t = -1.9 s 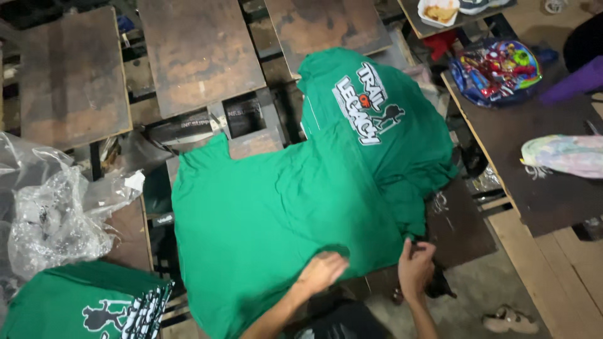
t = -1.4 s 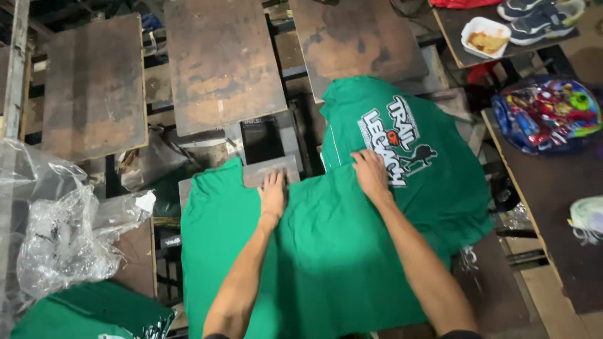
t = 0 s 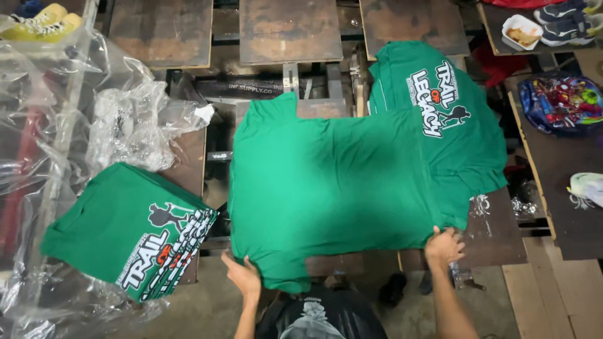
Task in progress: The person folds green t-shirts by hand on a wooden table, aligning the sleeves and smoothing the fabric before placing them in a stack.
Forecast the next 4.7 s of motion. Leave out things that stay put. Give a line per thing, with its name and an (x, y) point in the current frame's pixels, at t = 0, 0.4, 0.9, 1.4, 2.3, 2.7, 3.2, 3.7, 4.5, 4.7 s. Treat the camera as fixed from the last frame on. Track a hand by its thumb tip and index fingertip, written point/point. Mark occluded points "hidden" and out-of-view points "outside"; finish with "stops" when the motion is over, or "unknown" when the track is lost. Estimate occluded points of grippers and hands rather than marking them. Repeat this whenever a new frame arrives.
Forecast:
green t-shirt: (334, 186) (333, 185) (331, 189) (331, 189) (335, 176) (335, 177) (334, 177) (333, 173) (332, 168) (333, 167)
left hand: (243, 258)/(226, 250) (262, 266)/(243, 271) (258, 262)/(262, 264) (253, 257)/(243, 254) (260, 191)/(254, 179) (238, 225)/(233, 219) (230, 223)/(227, 219) (332, 215)/(343, 206) (318, 199)/(317, 194) (318, 196)/(317, 192)
right hand: (438, 226)/(448, 231) (359, 236)/(359, 230) (303, 274)/(278, 255) (286, 260)/(279, 253) (288, 184)/(285, 181) (304, 225)/(304, 217) (303, 232)/(304, 228) (372, 238)/(368, 215) (420, 193)/(421, 189) (422, 184)/(421, 179)

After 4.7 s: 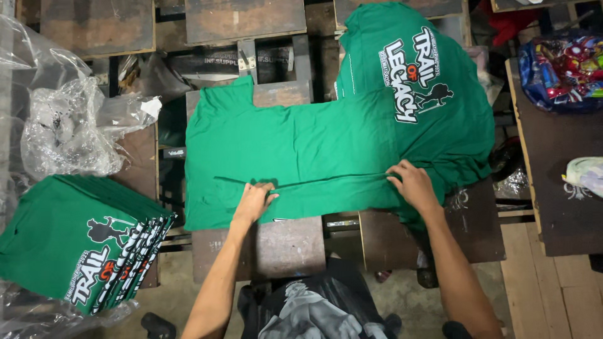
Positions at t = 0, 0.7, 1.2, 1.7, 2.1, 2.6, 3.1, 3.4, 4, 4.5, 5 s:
left hand: (276, 196)/(275, 190) (227, 194)/(229, 190) (215, 183)/(197, 163) (189, 221)/(182, 216) (190, 224)/(184, 220) (193, 224)/(183, 222) (184, 232)/(183, 223) (236, 245)/(234, 224) (248, 240)/(248, 225) (213, 204)/(213, 174) (220, 183)/(219, 174)
right hand: (388, 179)/(388, 174) (263, 205)/(257, 192) (239, 183)/(233, 177) (247, 228)/(243, 220) (247, 228)/(247, 226) (252, 229)/(250, 227) (254, 240)/(250, 225) (292, 236)/(304, 214) (365, 216)/(379, 204) (215, 207)/(232, 191) (238, 176)/(240, 170)

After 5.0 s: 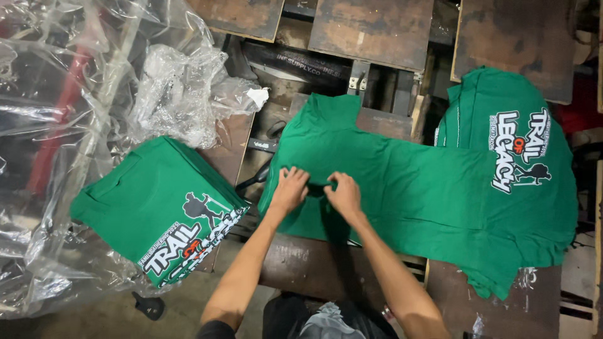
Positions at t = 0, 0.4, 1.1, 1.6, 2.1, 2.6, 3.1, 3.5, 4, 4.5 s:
left hand: (305, 188)/(308, 179) (301, 172)/(312, 150) (286, 191)/(295, 189) (279, 204)/(292, 195) (291, 183)/(290, 182) (305, 211)/(303, 189) (297, 216)/(290, 192) (300, 155)/(300, 141) (313, 110)/(299, 92) (311, 116)/(309, 106)
right hand: (327, 187)/(329, 182) (337, 180)/(336, 164) (326, 220)/(325, 209) (330, 215)/(329, 211) (331, 201)/(331, 197) (313, 225)/(320, 199) (316, 235)/(328, 206) (348, 174)/(348, 165) (354, 135)/(357, 126) (361, 150)/(358, 143)

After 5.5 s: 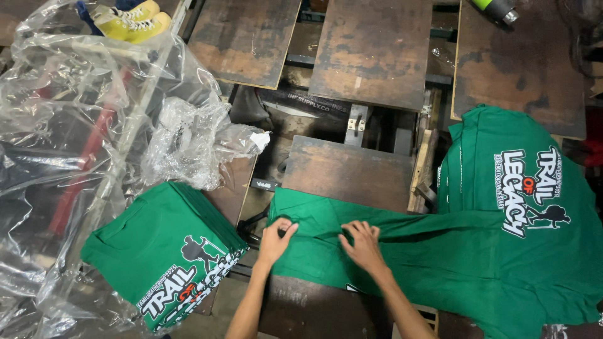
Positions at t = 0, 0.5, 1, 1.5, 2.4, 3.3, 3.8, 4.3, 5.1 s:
left hand: (299, 226)/(292, 225) (296, 232)/(279, 219) (304, 236)/(304, 225) (394, 244)/(397, 227) (380, 245)/(384, 237) (383, 215)/(380, 208) (405, 250)/(405, 238) (410, 254)/(408, 246) (330, 214)/(327, 194)
right hand: (341, 237)/(340, 229) (322, 224)/(330, 208) (386, 253)/(382, 245) (473, 229)/(471, 215) (496, 266)/(495, 260) (495, 229)/(492, 226) (474, 244)/(480, 239) (453, 260)/(459, 256) (467, 248)/(488, 239)

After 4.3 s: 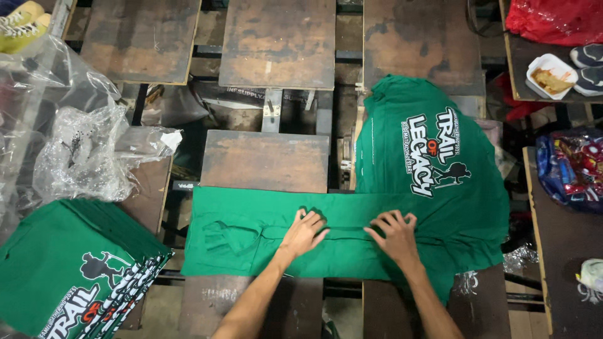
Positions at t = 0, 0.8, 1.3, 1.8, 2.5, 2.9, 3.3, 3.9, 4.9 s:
green t-shirt: (303, 235) (286, 238) (293, 231) (282, 230) (280, 233) (281, 237) (284, 237) (280, 238) (296, 237)
left hand: (328, 231)/(326, 224) (240, 205)/(233, 185) (212, 181)/(209, 177) (186, 171)/(190, 179) (216, 230)/(213, 207) (217, 247)/(218, 241) (217, 274)/(221, 267) (207, 240)/(210, 230) (210, 232)/(198, 220)
right hand: (367, 230)/(371, 225) (372, 217)/(389, 205) (253, 191)/(249, 180) (245, 187)/(249, 184) (217, 246)/(228, 228) (235, 251)/(235, 244) (253, 263)/(246, 261) (250, 228)/(243, 223) (267, 220)/(270, 221)

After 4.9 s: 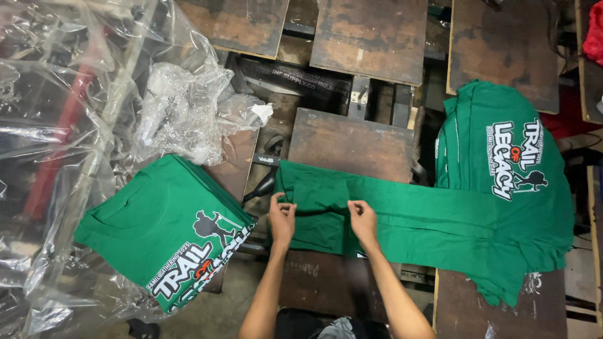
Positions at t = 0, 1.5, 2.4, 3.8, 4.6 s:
green t-shirt: (383, 220) (395, 221) (412, 223) (363, 217) (359, 216)
left hand: (296, 206)/(285, 194) (399, 210)/(408, 195) (474, 206)/(480, 201) (379, 201)/(377, 183) (389, 203)/(369, 187)
right hand: (349, 202)/(349, 203) (443, 255)/(445, 248) (480, 254)/(487, 257) (401, 241)/(404, 246) (384, 243)/(388, 245)

